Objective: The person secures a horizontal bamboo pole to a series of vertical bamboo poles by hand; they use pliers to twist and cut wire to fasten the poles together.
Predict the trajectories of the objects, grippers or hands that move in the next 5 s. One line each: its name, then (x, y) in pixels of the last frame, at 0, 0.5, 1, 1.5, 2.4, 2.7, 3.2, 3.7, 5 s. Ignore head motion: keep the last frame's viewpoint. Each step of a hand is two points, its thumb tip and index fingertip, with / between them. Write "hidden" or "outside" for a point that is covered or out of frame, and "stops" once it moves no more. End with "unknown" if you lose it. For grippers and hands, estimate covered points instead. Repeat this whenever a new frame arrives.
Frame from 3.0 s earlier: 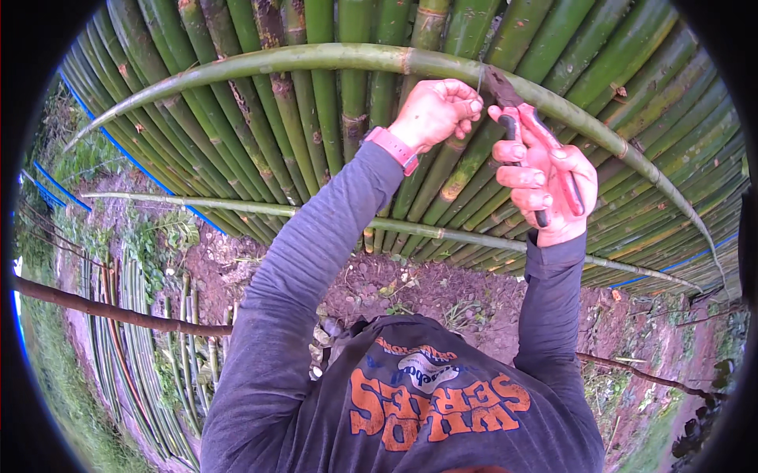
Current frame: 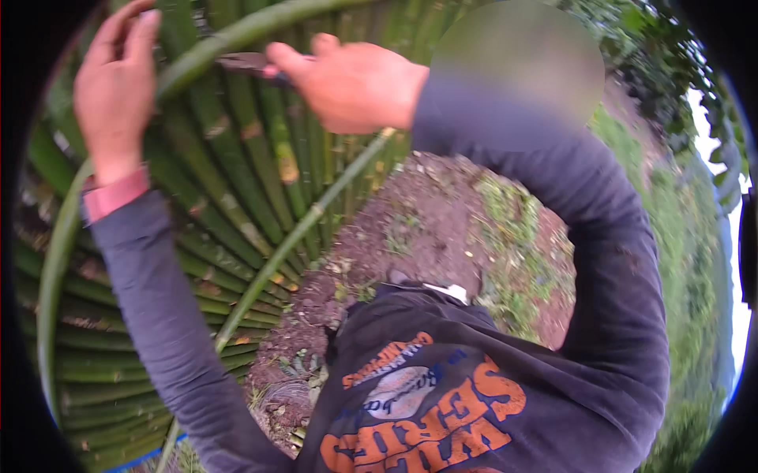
red and black handled pliers: (268, 66) (272, 55) (328, 42) (297, 77) (279, 18) (330, 57) (298, 70) (293, 63) (309, 61)
right hand: (334, 92)/(298, 60) (352, 60)/(290, 32) (394, 47)/(329, 31) (341, 89)/(287, 79) outside (377, 60)/(334, 47) (332, 72)/(280, 77) (328, 73)/(272, 79) (347, 55)/(293, 68)

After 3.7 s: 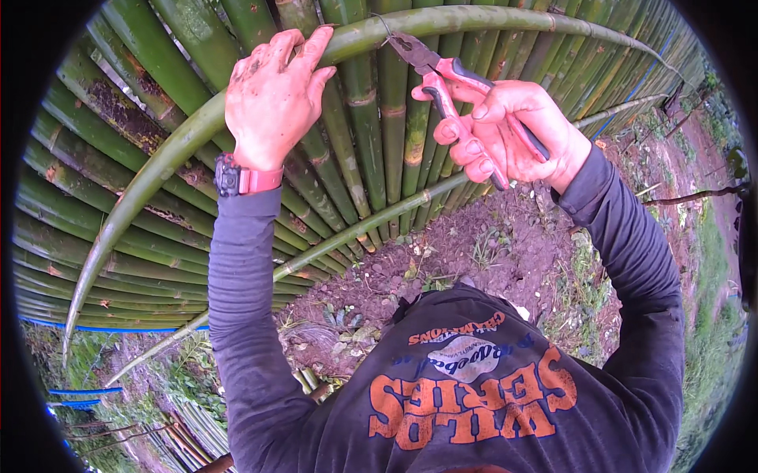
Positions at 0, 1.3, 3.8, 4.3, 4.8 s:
red and black handled pliers: (452, 88) (466, 86) (483, 265) (484, 260) (484, 268)
right hand: (483, 114)/(427, 93) (504, 100)/(448, 83) (495, 277)/(488, 274) (497, 270)/(488, 266) (497, 276)/(491, 274)

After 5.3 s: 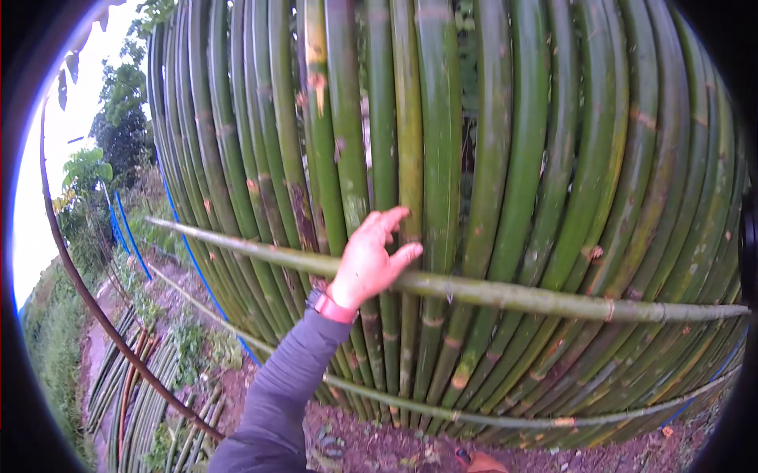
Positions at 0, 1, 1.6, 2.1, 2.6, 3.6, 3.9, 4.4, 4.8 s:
red and black handled pliers: (463, 456) (448, 362) (375, 215) (389, 228) (414, 386) outside outside (336, 436) (351, 452)
short piece of thin metal wire: hidden hidden hidden hidden hidden hidden (321, 425) (319, 430) (314, 439)
left hand: (419, 251)/(407, 211) (329, 145)/(304, 127) (338, 133)/(316, 124) (321, 136)/(299, 131) (253, 297)/(241, 288) (337, 423)/(332, 421) (325, 426)/(330, 427) (291, 444)/(299, 450) (302, 435)/(307, 445)
right hand: (462, 461)/(463, 456) (452, 395)/(448, 362) (363, 216)/(372, 202) (376, 234)/(387, 225) (412, 406)/(406, 393) outside outside (334, 445)/(338, 436) (345, 464)/(351, 453)

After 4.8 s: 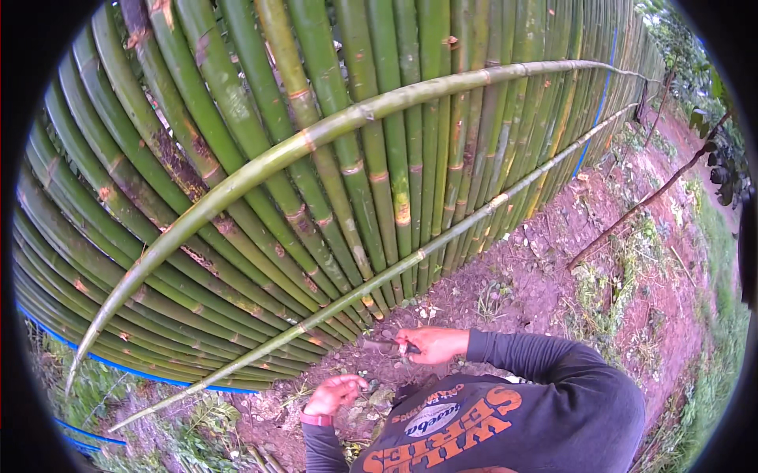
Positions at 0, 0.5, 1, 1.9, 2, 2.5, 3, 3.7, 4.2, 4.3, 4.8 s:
red and black handled pliers: (400, 346) (426, 298) (389, 263) (299, 333) (301, 319) (271, 309) (269, 318) (252, 307) (252, 300) (248, 301) (246, 275)
short piece of thin metal wire: (365, 374) (382, 332) (348, 317) (110, 246) (126, 240) (132, 211) (146, 218) hidden hidden hidden hidden
left hand: (354, 382)/(366, 384) (348, 362)/(352, 362) (361, 361)/(366, 355) (128, 291)/(128, 280) (142, 284)/(141, 274) (145, 242)/(140, 238) (147, 237)/(144, 224) (146, 202)/(149, 205) (170, 200)/(167, 200) (165, 201)/(162, 200) (161, 213)/(162, 214)
right hand: (410, 359)/(401, 347) (436, 318)/(428, 305) (380, 286)/(372, 271) (305, 362)/(292, 339) (305, 349)/(292, 323) (279, 339)/(266, 316) (279, 346)/(266, 325) (260, 333)/(247, 313) (257, 324)/(247, 304) (252, 322)/(244, 303) (248, 289)/(239, 273)

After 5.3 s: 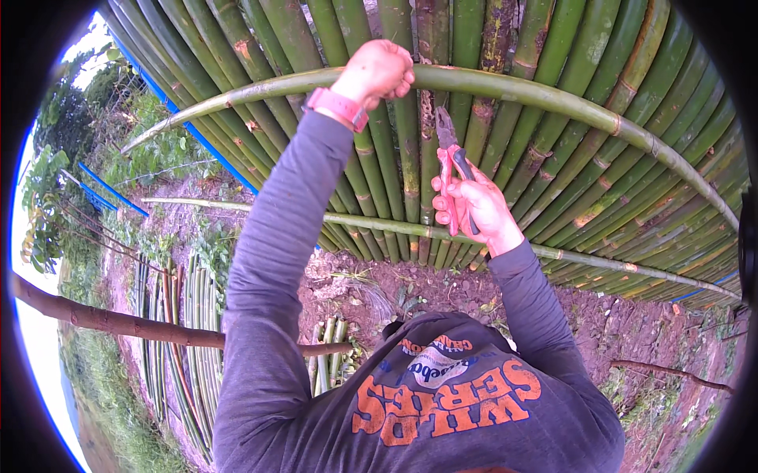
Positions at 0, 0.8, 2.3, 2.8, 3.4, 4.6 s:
red and black handled pliers: (452, 162) (459, 158) (454, 184) (460, 188) (439, 173) (431, 154)
short piece of thin metal wire: (418, 64) (416, 64) hidden hidden (414, 49) (405, 73)
left hand: (407, 61)/(412, 65) (405, 55)/(407, 63) (406, 52)/(405, 54) (400, 42)/(389, 44) (386, 59)/(379, 56) (402, 86)/(405, 88)
right hand: (451, 189)/(440, 156) (461, 188)/(446, 149) (457, 211)/(440, 180) (464, 215)/(448, 183) (444, 195)/(431, 166) (435, 188)/(418, 152)

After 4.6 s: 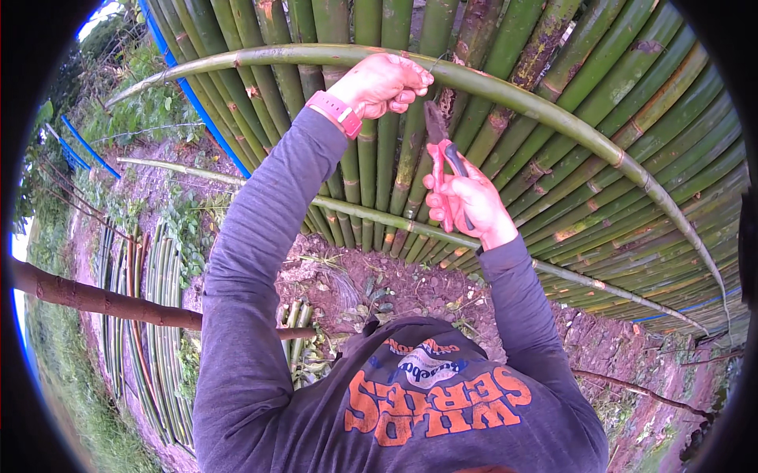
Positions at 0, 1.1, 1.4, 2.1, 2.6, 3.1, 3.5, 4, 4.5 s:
red and black handled pliers: (444, 154) (446, 115) (459, 123) (450, 120) (456, 126) (468, 84) (490, 147) (444, 133) (441, 132)
short piece of thin metal wire: (435, 69) (444, 73) (461, 75) (452, 75) (470, 79) (453, 69) (454, 72) (450, 72) (444, 77)
left hand: (429, 82)/(430, 84) (467, 99)/(471, 95) (473, 94)/(474, 86) (432, 66)/(425, 53) (461, 75)/(459, 72) (443, 74)/(433, 82) (437, 69)/(432, 79) (437, 68)/(429, 77) (408, 52)/(401, 47)
right hand: (444, 188)/(430, 149) (462, 135)/(435, 110) (447, 152)/(448, 131) (440, 155)/(467, 145) (455, 159)/(477, 118) (506, 99)/(498, 70) (498, 189)/(491, 148) (437, 151)/(434, 130) (432, 146)/(434, 139)

